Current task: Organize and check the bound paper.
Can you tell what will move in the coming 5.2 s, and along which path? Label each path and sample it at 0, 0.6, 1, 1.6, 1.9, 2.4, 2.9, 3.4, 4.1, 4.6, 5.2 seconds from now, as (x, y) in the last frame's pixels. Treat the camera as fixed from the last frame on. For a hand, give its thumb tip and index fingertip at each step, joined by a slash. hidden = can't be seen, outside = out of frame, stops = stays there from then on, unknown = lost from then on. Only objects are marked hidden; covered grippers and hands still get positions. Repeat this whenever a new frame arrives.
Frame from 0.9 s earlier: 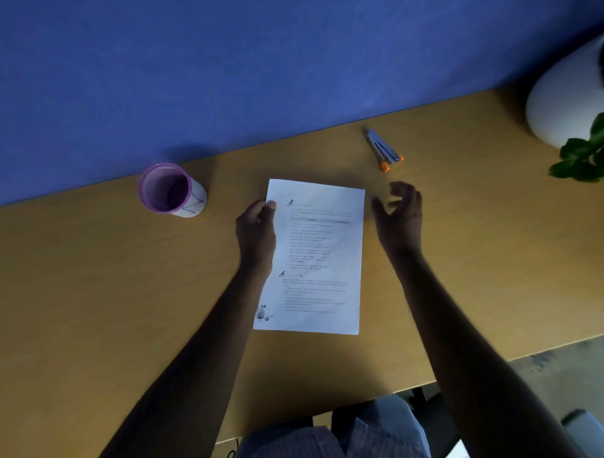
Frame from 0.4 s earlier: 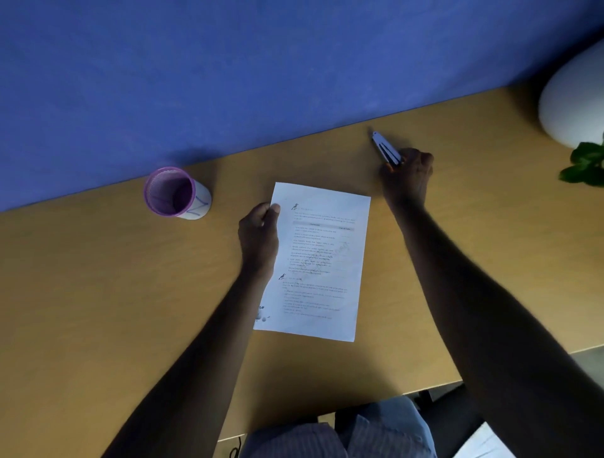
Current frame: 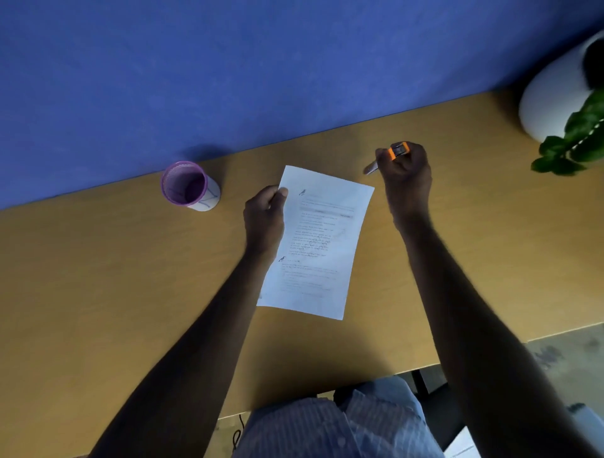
printed white paper stack: (315, 242) (310, 257) (297, 265) (296, 275) (296, 274) (290, 276) (291, 278) (291, 274) (292, 254) (291, 249) (291, 240)
blue and orange stapler: (387, 157) (363, 191) (348, 212) (367, 219) (355, 223) (339, 233) (334, 232) (323, 223) (360, 167) (360, 142) (360, 145)
left hand: (284, 193)/(282, 212) (289, 210)/(295, 217) (294, 220)/(299, 215) (297, 232)/(298, 220) (297, 232)/(299, 219) (297, 231)/(297, 219) (304, 232)/(299, 220) (295, 233)/(289, 226) (266, 227)/(266, 227) (263, 221)/(265, 223) (267, 215)/(270, 220)
right hand: (381, 151)/(390, 154) (335, 198)/(368, 169) (321, 228)/(346, 185) (337, 227)/(368, 190) (335, 231)/(356, 205) (318, 254)/(323, 209) (312, 245)/(319, 213) (305, 231)/(311, 207) (348, 172)/(359, 166) (369, 156)/(365, 136) (368, 164)/(375, 159)

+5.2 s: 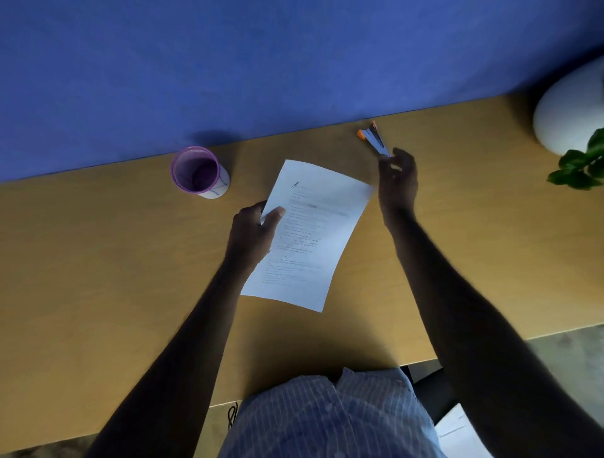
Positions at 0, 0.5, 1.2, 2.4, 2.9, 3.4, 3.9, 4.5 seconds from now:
printed white paper stack: (304, 235) (311, 242) (307, 237) (310, 226) (306, 222) stops
left hand: (283, 209)/(283, 214) (274, 227)/(278, 220) (277, 293)/(281, 288) (270, 278)/(272, 280) (270, 276)/(260, 268) (273, 287)/(272, 266) (274, 290)/(271, 267) (282, 272)/(266, 239)
right hand: (384, 162)/(391, 157) (342, 278)/(344, 264) (353, 274)/(354, 261) (362, 267)/(359, 247) (353, 271)/(359, 245) (336, 278)/(343, 249) (335, 278)/(342, 249) (335, 265)/(348, 232)

